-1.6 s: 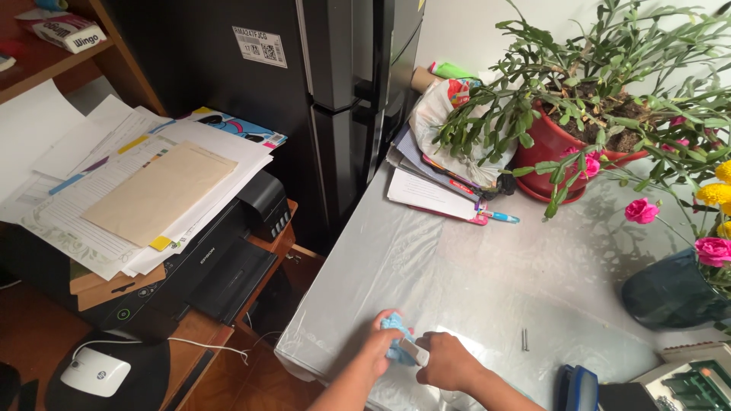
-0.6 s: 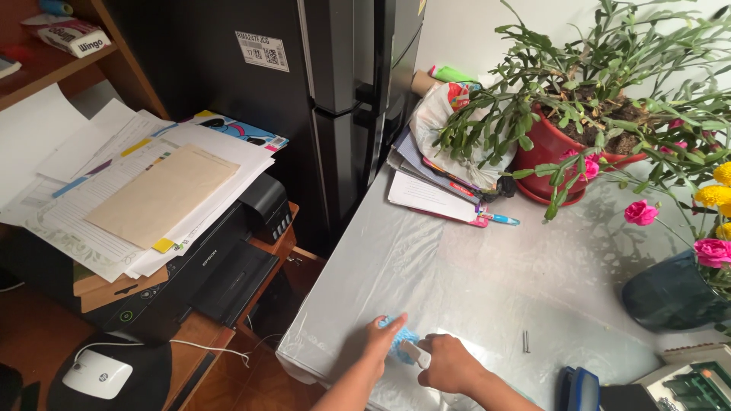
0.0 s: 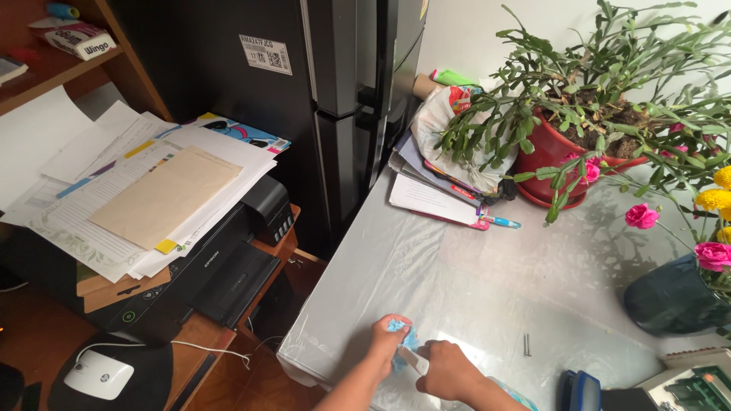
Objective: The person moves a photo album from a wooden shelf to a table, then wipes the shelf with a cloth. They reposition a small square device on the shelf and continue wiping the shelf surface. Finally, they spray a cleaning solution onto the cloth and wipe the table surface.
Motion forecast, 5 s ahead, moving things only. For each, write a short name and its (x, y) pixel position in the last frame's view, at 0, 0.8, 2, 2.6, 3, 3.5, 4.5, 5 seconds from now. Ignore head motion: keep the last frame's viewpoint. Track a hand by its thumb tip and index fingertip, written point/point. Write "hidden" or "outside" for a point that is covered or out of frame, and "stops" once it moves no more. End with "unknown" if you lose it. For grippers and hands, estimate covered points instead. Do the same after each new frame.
blue and white patterned cloth: (403, 340) (396, 338) (399, 332) (401, 341) (398, 338) (394, 349) (425, 306) (456, 330)
clear spray bottle with white trigger: (443, 386) (442, 384) (444, 381) (443, 382) (445, 381) (443, 383) (494, 375) (507, 378)
left hand: (408, 328)/(410, 324) (406, 323)/(395, 324) (412, 332)/(398, 316) (419, 338)/(409, 328) (395, 317)/(402, 323) (400, 328)/(391, 325) (420, 308)/(410, 282) (441, 334)/(447, 308)
right hand: (422, 384)/(425, 372) (419, 384)/(421, 371) (421, 381)/(423, 362) (420, 382)/(418, 366) (421, 379)/(419, 357) (419, 384)/(423, 374) (487, 347)/(475, 319) (513, 362)/(559, 322)

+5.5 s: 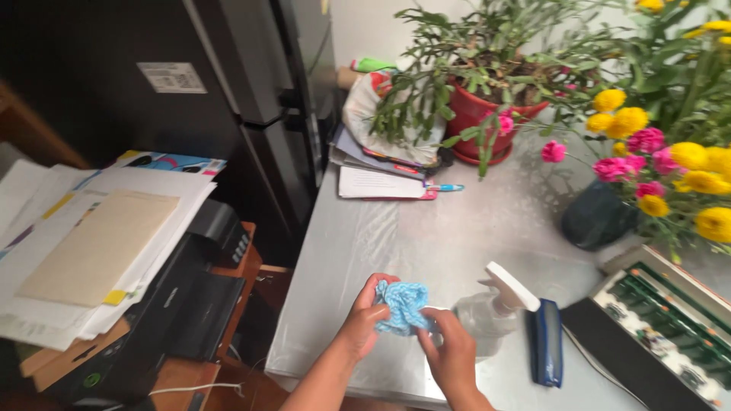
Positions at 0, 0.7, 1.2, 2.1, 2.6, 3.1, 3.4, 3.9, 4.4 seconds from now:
blue and white patterned cloth: (402, 307) (387, 280) (370, 284) (373, 289) (364, 277) (368, 288) (382, 288) (396, 276) (382, 279)
clear spray bottle with white trigger: (485, 317) (485, 317) (485, 317) (485, 317) (485, 317) (485, 317) (485, 317) (485, 317) (448, 321)
left hand: (387, 316)/(395, 286) (373, 310)/(368, 310) (359, 312)/(359, 268) (347, 300)/(356, 281) (337, 280)/(335, 269) (350, 287)/(322, 247) (368, 288)/(372, 272) (391, 277)/(391, 267) (369, 288)/(368, 278)
right hand: (421, 329)/(422, 315) (449, 234)/(436, 218) (392, 297)/(420, 239) (412, 230)/(403, 235) (391, 278)/(391, 277) (399, 270)/(407, 247) (415, 270)/(433, 246) (528, 316)/(535, 265) (450, 313)/(425, 293)

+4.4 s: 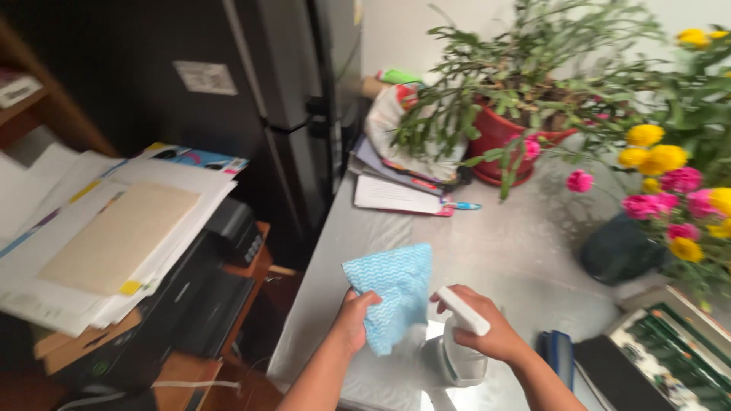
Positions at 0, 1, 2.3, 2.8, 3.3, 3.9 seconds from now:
blue and white patterned cloth: (393, 292) (334, 310) (330, 315) (328, 316) (318, 293) (368, 312)
clear spray bottle with white trigger: (460, 345) (408, 344) (398, 358) (397, 344) (401, 358) (402, 360)
left hand: (379, 300)/(379, 289) (293, 291)/(328, 278) (253, 376)/(297, 355) (278, 314)/(310, 298) (291, 296)/(321, 278) (358, 299)/(356, 293)
right hand: (461, 336)/(438, 312) (394, 324)/(385, 317) (376, 358)/(372, 346) (383, 329)/(375, 320) (380, 356)/(374, 345) (392, 350)/(390, 341)

